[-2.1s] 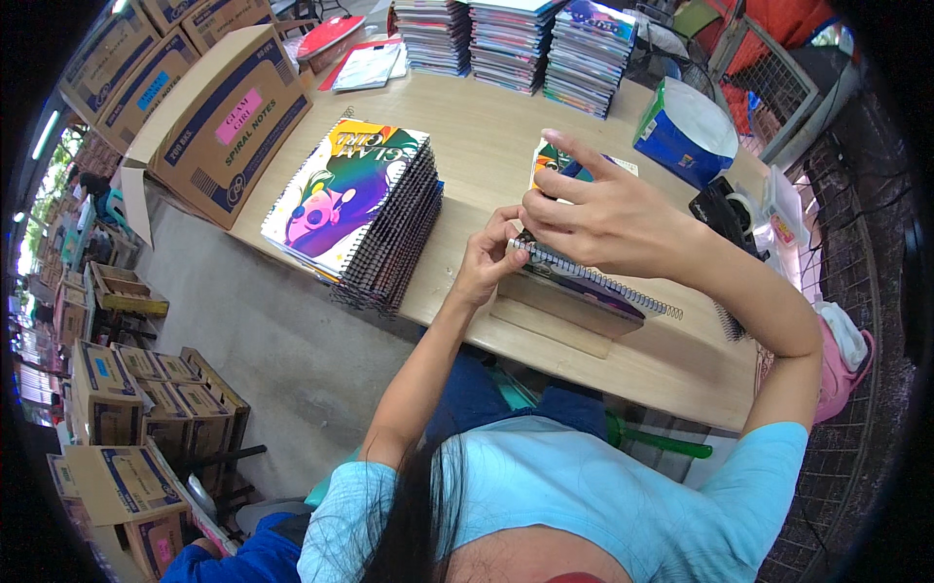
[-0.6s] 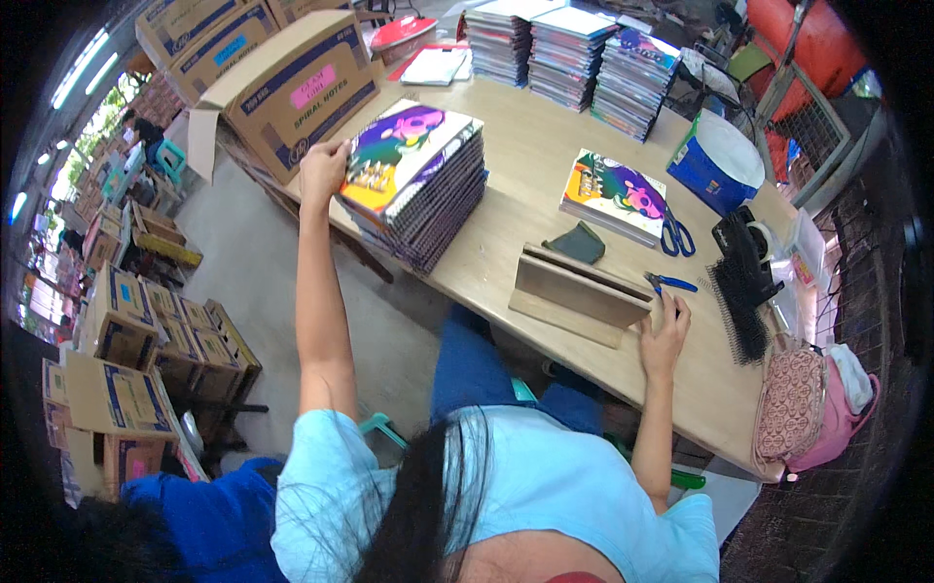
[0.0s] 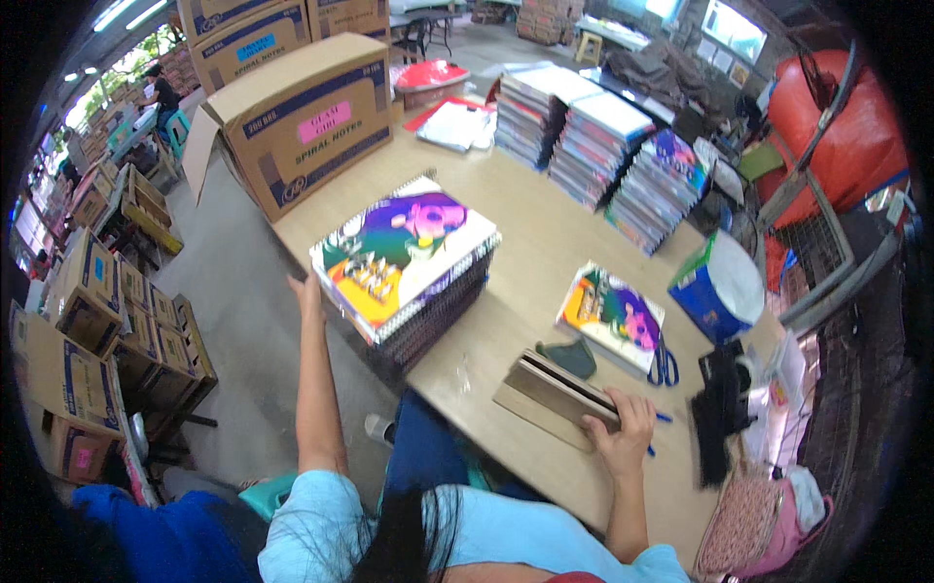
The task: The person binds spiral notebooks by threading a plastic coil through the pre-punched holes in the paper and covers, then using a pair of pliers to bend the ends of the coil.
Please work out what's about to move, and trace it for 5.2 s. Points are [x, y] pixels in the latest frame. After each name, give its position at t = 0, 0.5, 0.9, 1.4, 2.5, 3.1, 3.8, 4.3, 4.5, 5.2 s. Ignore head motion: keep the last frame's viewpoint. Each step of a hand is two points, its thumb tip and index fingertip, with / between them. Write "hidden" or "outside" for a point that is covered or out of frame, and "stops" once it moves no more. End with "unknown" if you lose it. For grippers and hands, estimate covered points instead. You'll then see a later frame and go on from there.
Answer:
left hand: [308, 264]/[291, 271] [336, 278]/[338, 279] [348, 280]/[352, 289] [360, 296]/[375, 301] [57, 168]/[54, 145] [113, 125]/[118, 111] [168, 95]/[169, 86] [232, 95]/[239, 97] [232, 109]/[233, 111] [257, 74]/[257, 76]
right hand: [586, 434]/[615, 384] [563, 453]/[621, 445] [572, 459]/[620, 447] [426, 297]/[453, 278] [232, 241]/[242, 243] [220, 206]/[228, 209] [210, 150]/[217, 152] [242, 128]/[242, 133] [260, 102]/[265, 102] unknown

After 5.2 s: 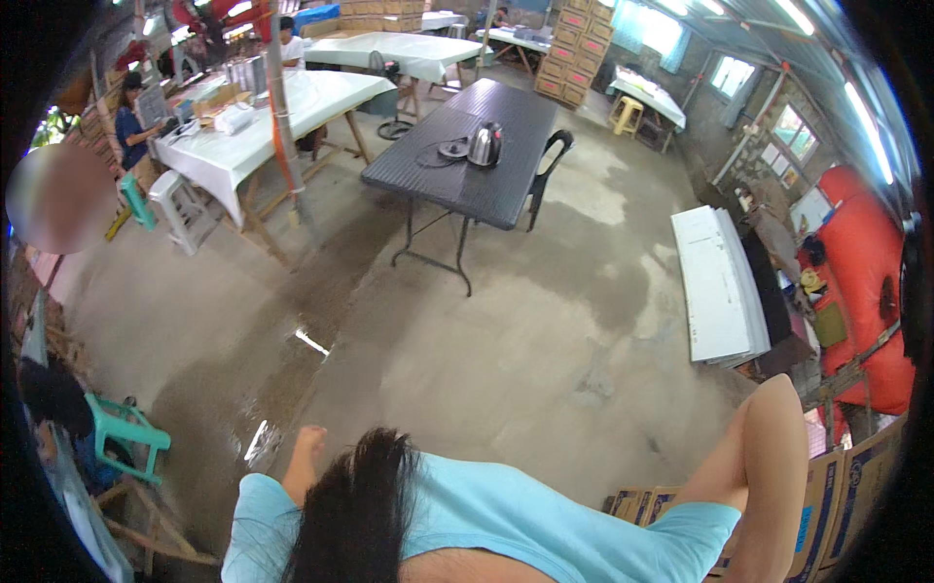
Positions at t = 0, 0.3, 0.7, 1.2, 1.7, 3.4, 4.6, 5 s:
left hand: [325, 434]/[322, 431] [360, 328]/[356, 322] [434, 365]/[434, 364] [496, 466]/[497, 463] outside/[480, 582] unknown

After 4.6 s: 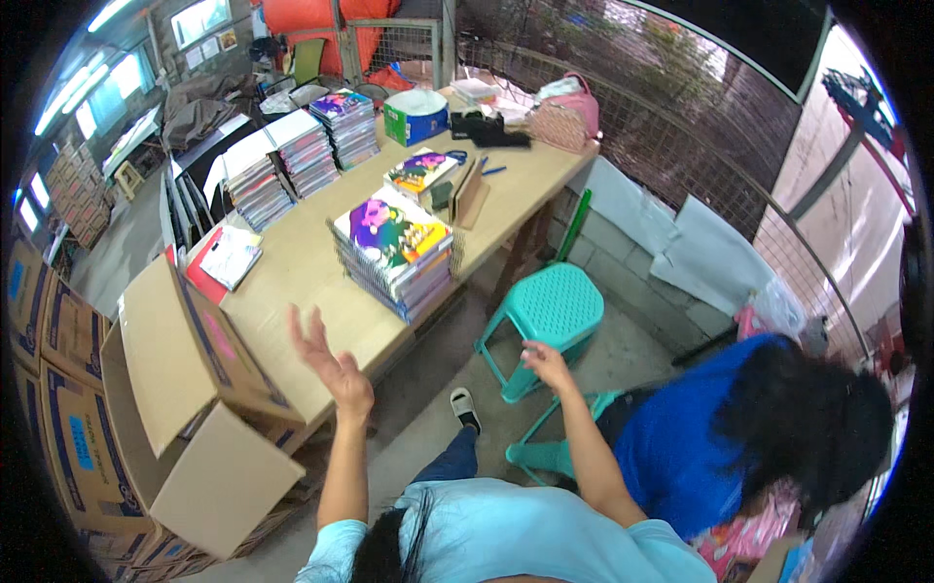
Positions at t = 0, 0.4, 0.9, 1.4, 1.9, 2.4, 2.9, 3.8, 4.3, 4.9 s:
Glam Girl notebook: [422, 169] [422, 169] [422, 169] [422, 169] [401, 208] [401, 200] [455, 175] [461, 207] [464, 206] [470, 206]
slotted wooden stand: [471, 192] [471, 192] [471, 192] [471, 192] [471, 192] [497, 196] [508, 172] stops
left hand: [341, 371]/[309, 353] [356, 353]/[332, 343] [312, 414]/[305, 420] [459, 182]/[451, 178] [385, 221]/[376, 231] [380, 217]/[371, 219] [443, 201]/[427, 197] [442, 244]/[428, 244] [446, 241]/[434, 238] [453, 242]/[441, 233]
right hand: [514, 374]/[515, 362] [526, 263]/[527, 255] [531, 206]/[542, 189] [532, 208]/[539, 188] [505, 200]/[495, 174] [503, 201]/[484, 181] [473, 161]/[464, 150] [482, 183]/[477, 176] [484, 182]/[478, 175] [490, 181]/[485, 174]

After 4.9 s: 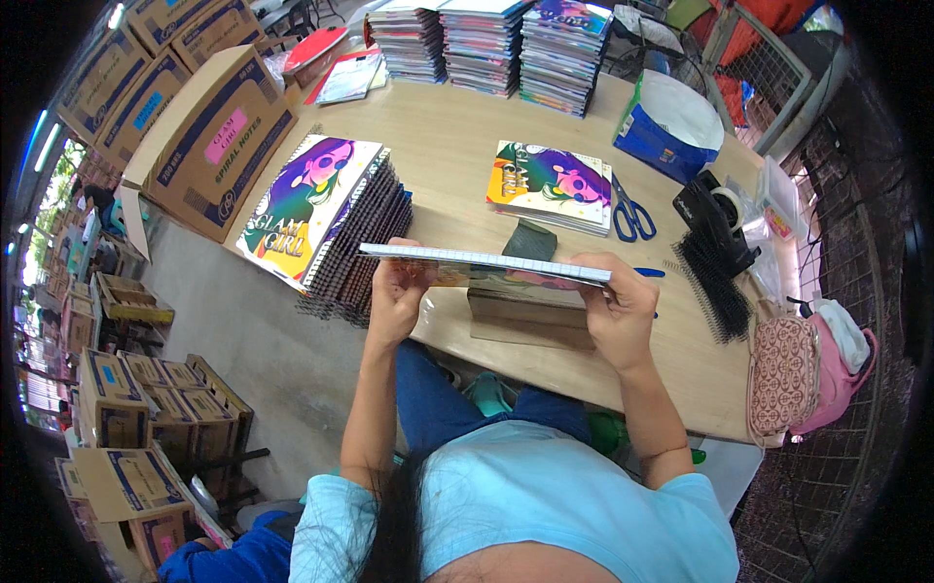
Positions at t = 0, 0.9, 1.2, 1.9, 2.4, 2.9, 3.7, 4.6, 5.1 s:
Glam Girl notebook: [486, 270] [468, 274] [557, 285] [528, 273] [531, 277] [527, 278] [535, 287] [543, 286] [557, 295]
dark green rubber pad: [531, 242] [531, 242] [531, 242] [531, 242] [531, 242] [531, 242] [596, 242] [586, 265] [596, 255]
black spiral coil: hidden hidden hidden [695, 276] [654, 307] [640, 310] [642, 334] [636, 316] [617, 304]
left hand: [433, 275]/[422, 250] [426, 288]/[416, 253] [505, 298]/[469, 240] [592, 304]/[609, 282] [593, 296]/[598, 288] [586, 301]/[597, 282] [581, 309]/[576, 291] [530, 289]/[489, 263] [540, 290]/[504, 257]
right hand: [579, 281]/[569, 261] [562, 276]/[548, 256] [610, 327]/[613, 305] [672, 274]/[663, 254] [620, 303]/[613, 288] [611, 307]/[617, 299] [608, 257]/[592, 234] [603, 287]/[590, 267] [627, 241]/[589, 252]

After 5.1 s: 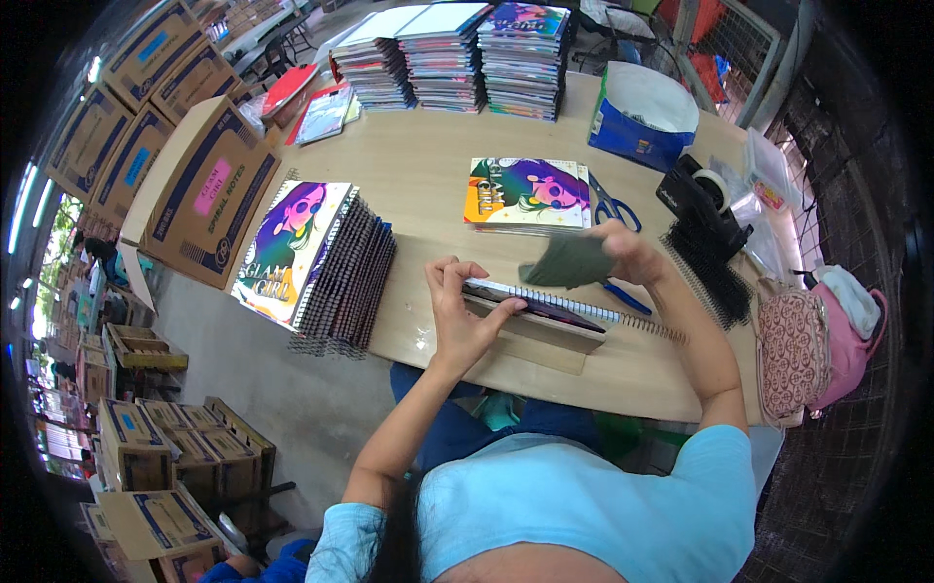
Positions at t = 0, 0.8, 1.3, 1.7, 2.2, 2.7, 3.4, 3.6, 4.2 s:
Glam Girl notebook: [534, 308] [527, 304] [533, 306] [531, 305] [534, 304] [529, 306] [280, 243] [284, 253] [290, 246]
blue-handled pliers: [623, 294] [623, 294] [616, 286] [621, 215] [431, 274] [613, 257] [633, 288] stops
dark green rubber pad: [566, 262] [498, 249] [513, 253] stops
slotted wooden stand: [531, 340] [531, 340] [531, 340] [531, 340] [531, 340] [531, 340] [531, 340] [515, 327] [512, 320]
black spiral coil: [591, 310] [549, 296] [549, 299] [549, 297] [547, 301] [550, 295] [312, 264] [317, 260] [322, 261]
left hand: [522, 303]/[480, 276] [465, 287]/[434, 248] [477, 289]/[475, 268] [469, 286]/[477, 272] [480, 282]/[482, 276] [487, 287]/[455, 254] [344, 158]/[337, 158] [340, 176]/[338, 166] [486, 199]/[465, 189]
right hand: [597, 244]/[563, 260] [505, 259]/[509, 259] [627, 305]/[633, 272] [623, 232]/[620, 202] [495, 261]/[476, 253] [614, 268]/[616, 247] [592, 335]/[605, 284] [577, 339]/[584, 299] [579, 337]/[596, 275]

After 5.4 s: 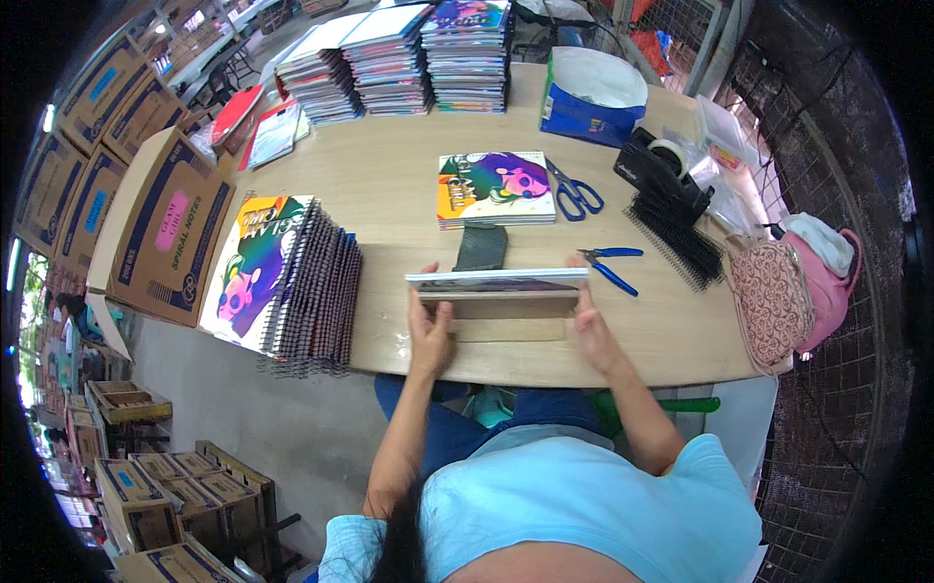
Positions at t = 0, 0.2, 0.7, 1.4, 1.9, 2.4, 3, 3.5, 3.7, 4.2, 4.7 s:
black spiral coil: hidden [665, 245] [634, 256] [611, 268] [613, 278] [622, 276] [623, 278] [634, 280] [628, 279] [612, 297] [609, 312]
left hand: [449, 298]/[431, 268] [448, 299]/[399, 266] [560, 274]/[561, 263] [562, 279]/[560, 270] [562, 285]/[560, 277] [561, 279]/[558, 271] [562, 278]/[557, 271] [560, 280]/[558, 271] [557, 283]/[557, 275] [558, 301]/[562, 292] [577, 316]/[578, 299]
right hand: [571, 302]/[568, 266] [633, 233]/[641, 227] [614, 250]/[604, 238] [588, 278]/[582, 266] [589, 284]/[585, 271] [586, 279]/[581, 266] [591, 286]/[588, 273] [586, 280]/[582, 271] [579, 283]/[582, 271] [576, 303]/[582, 284] [593, 272]/[591, 261]

